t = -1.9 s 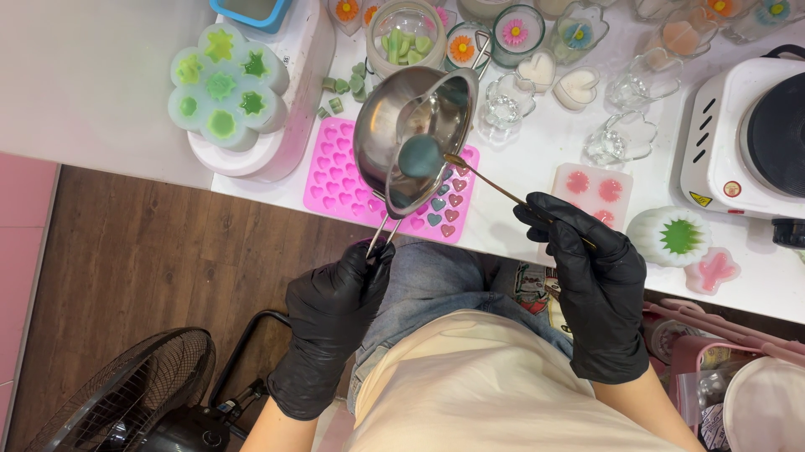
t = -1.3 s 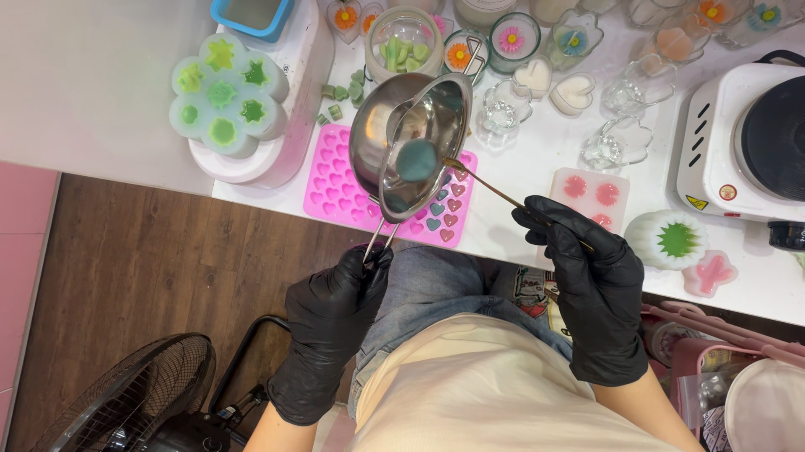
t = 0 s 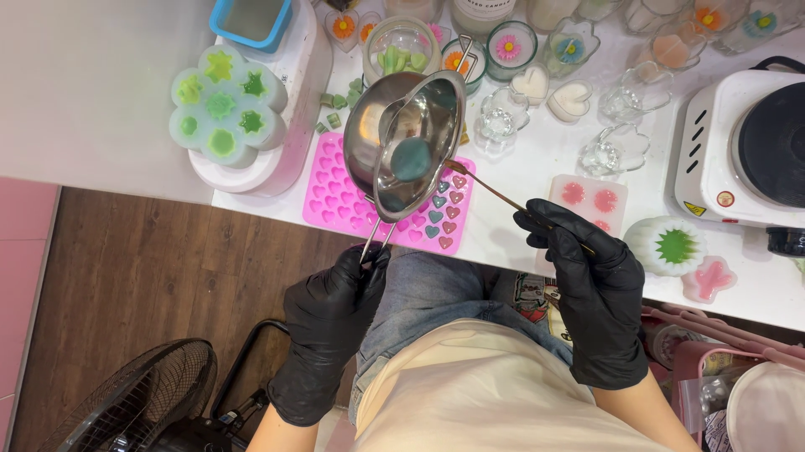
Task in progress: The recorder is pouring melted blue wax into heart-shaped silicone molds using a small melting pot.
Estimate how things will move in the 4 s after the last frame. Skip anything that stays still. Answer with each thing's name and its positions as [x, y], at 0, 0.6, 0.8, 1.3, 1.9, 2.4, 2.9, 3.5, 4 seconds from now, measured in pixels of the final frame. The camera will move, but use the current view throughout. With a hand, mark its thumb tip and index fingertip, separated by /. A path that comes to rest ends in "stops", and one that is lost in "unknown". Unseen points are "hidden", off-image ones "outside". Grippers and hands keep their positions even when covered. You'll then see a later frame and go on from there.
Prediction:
stainless steel melting pot: [404, 142] [417, 129] [418, 128] [417, 125] [419, 128] [420, 128] [420, 129] [410, 129] [411, 128]
long gold spoon: [516, 206] [530, 191] stops
left hand: [382, 262]/[373, 250] [389, 247]/[378, 239] [389, 247]/[378, 237] [388, 244]/[380, 231] [389, 247]/[380, 233] stops
right hand: [556, 237]/[543, 207] [568, 231]/[557, 196] stops

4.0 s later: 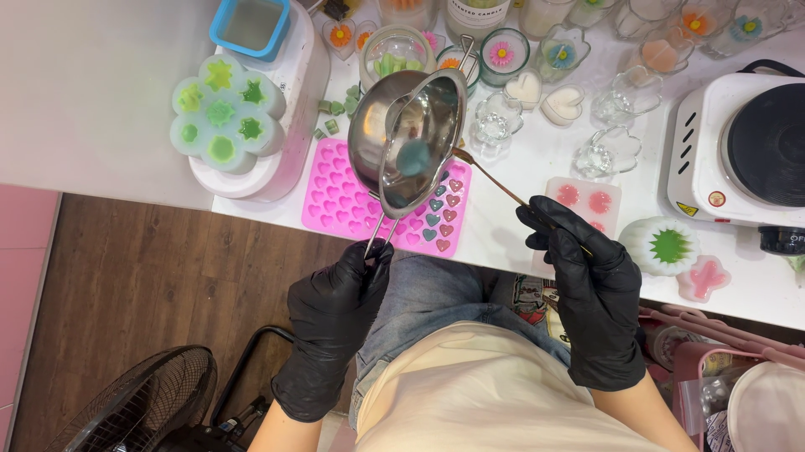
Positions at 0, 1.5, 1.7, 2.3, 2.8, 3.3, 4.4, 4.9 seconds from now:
stainless steel melting pot: [406, 138] [438, 132] [438, 132] [440, 134] [445, 136] [435, 133] [377, 142] [400, 150]
long gold spoon: [521, 201] [534, 200] [534, 201] [535, 201] [537, 202] [538, 202] [533, 204] [529, 203]
left hand: [385, 259]/[376, 245] [403, 247]/[393, 233] [404, 248]/[394, 235] [405, 250]/[395, 236] [406, 251]/[400, 235] [403, 250]/[394, 234] [373, 273]/[370, 258] [385, 267]/[373, 256]
right hand: [556, 237]/[544, 204] [571, 239]/[559, 205] [570, 240]/[558, 204] [571, 241]/[559, 205] [571, 242]/[562, 206] stops

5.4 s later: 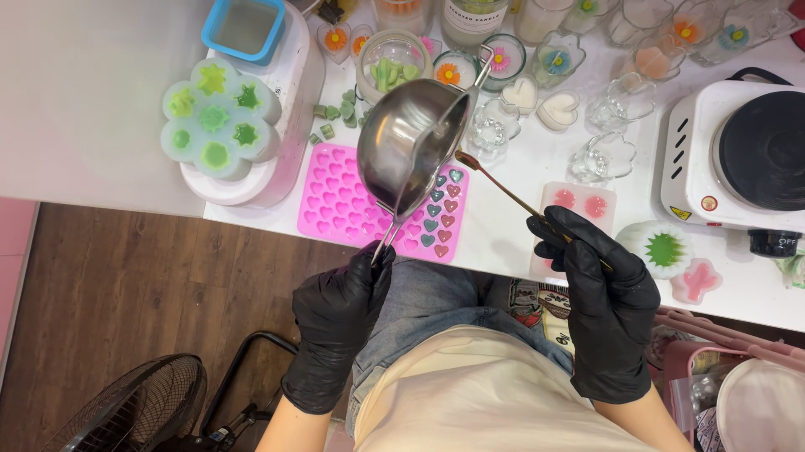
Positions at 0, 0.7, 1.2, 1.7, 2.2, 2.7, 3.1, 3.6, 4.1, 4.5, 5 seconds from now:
stainless steel melting pot: [413, 146] [430, 148] [431, 149] [428, 150] [419, 157] [426, 168] [432, 169] [444, 172] [442, 169] [438, 166] [436, 165]
long gold spoon: [531, 208] [533, 208] [536, 211] [535, 211] [533, 214] [530, 217] [532, 216] [533, 217] [488, 227] [495, 232] [482, 223]
left hand: [387, 257]/[377, 244] [387, 261]/[378, 245] [387, 262]/[377, 247] [383, 264]/[373, 248] [378, 273]/[366, 268] [377, 281]/[367, 275] [375, 274]/[361, 289] [372, 270]/[363, 283] [377, 273]/[367, 276] [375, 272]/[366, 273] [375, 268]/[362, 287]
right hand: [574, 249]/[563, 216] [575, 247]/[565, 214] [581, 248]/[568, 215] [579, 250]/[569, 217] [577, 253]/[565, 220] [575, 256]/[562, 222] [576, 257]/[562, 223] [577, 256]/[563, 222] [508, 263]/[511, 244] [516, 272]/[518, 254] [505, 261]/[499, 240]

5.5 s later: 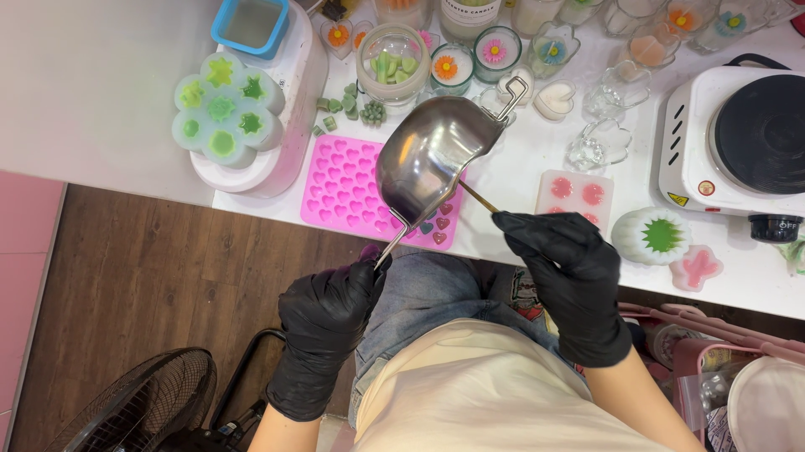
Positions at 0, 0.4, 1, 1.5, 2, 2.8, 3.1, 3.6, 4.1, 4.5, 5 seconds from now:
stainless steel melting pot: [434, 156] [430, 156] [431, 155] [430, 153] [509, 157] outside outside outside stops
long gold spoon: [489, 207] [503, 233] [516, 209] [509, 204] [661, 243] outside outside outside stops
small tulip-shaped glass cup: hidden hidden hidden hidden [432, 119] [432, 119] [432, 119] [439, 107] [448, 109] [689, 272] outside
blue wax flower pieces: hidden hidden hidden hidden [432, 122] [432, 122] [432, 122] [439, 109] [449, 115] [659, 266] outside
left hand: [375, 260]/[365, 270] [374, 257]/[361, 274] [375, 264]/[363, 267] [378, 268]/[368, 259] [450, 293]/[452, 274] [746, 206]/[746, 233] [737, 189]/[750, 195] [425, 134]/[426, 102] [415, 152]/[438, 119] [649, 268]/[714, 260] [564, 243]/[601, 198]
right hand: [512, 246]/[509, 225] [524, 265]/[522, 245] [558, 219]/[543, 205] [555, 209]/[535, 200] [799, 292]/[759, 273] outside unknown

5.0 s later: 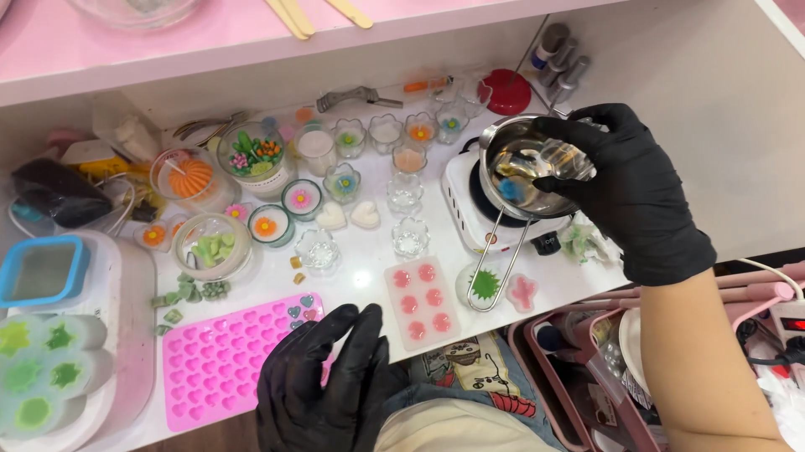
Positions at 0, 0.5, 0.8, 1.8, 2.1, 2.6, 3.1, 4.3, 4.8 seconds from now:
small tulip-shaped glass cup: [563, 157] [566, 306] [442, 362] [267, 286] stops
thin metal tweezers: hidden hidden hidden hidden hidden hidden [610, 233] hidden [407, 367]
left hand: [383, 348]/[374, 314] [536, 357]/[518, 288] [460, 362]/[436, 305] [272, 307]/[253, 262] [279, 307]/[254, 261] [237, 329]/[210, 307] [264, 354]/[261, 337] [404, 410]/[379, 343] [326, 416]/[324, 407]
right hand: [543, 185]/[553, 125] [605, 295]/[537, 255] [588, 300]/[572, 301] [553, 218]/[558, 230] [563, 215]/[563, 231] [577, 229]/[577, 229] [627, 231]/[633, 219] [494, 319]/[485, 297] [368, 404]/[355, 381]

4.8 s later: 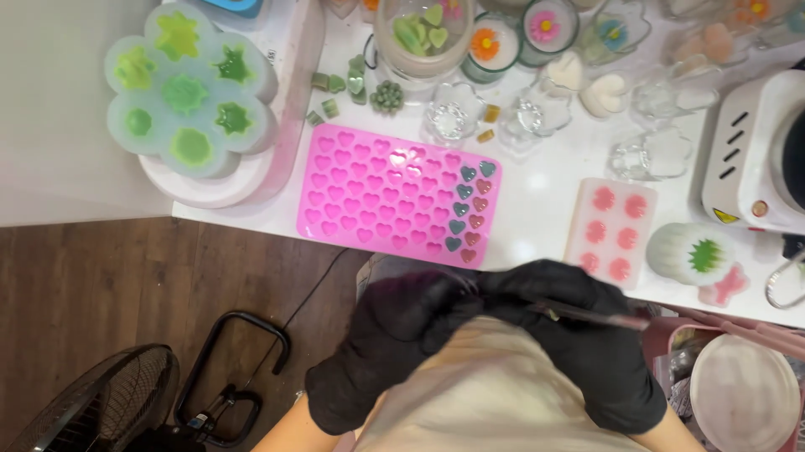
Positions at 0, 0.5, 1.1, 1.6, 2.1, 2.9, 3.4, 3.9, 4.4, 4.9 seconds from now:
thin metal tweezers: [581, 314] [556, 200] [518, 179] [519, 176] [525, 174] [530, 179] [528, 182] [534, 185] [521, 200] [520, 195]
left hand: [456, 300]/[459, 292] [234, 229]/[250, 237] [241, 218]/[255, 232] [241, 215]/[255, 228] [243, 210]/[258, 224] [271, 223]/[281, 234] [240, 210]/[258, 226] [234, 209]/[257, 228] [230, 210]/[257, 230] [237, 212]/[262, 231]
right hand: [504, 316]/[507, 288] [512, 200]/[519, 175] [495, 182]/[494, 155] [501, 178]/[495, 156] [501, 177]/[494, 156] [509, 181]/[503, 156] [508, 183]/[501, 161] [520, 188]/[512, 166] [485, 196]/[496, 178] [487, 193]/[487, 170]

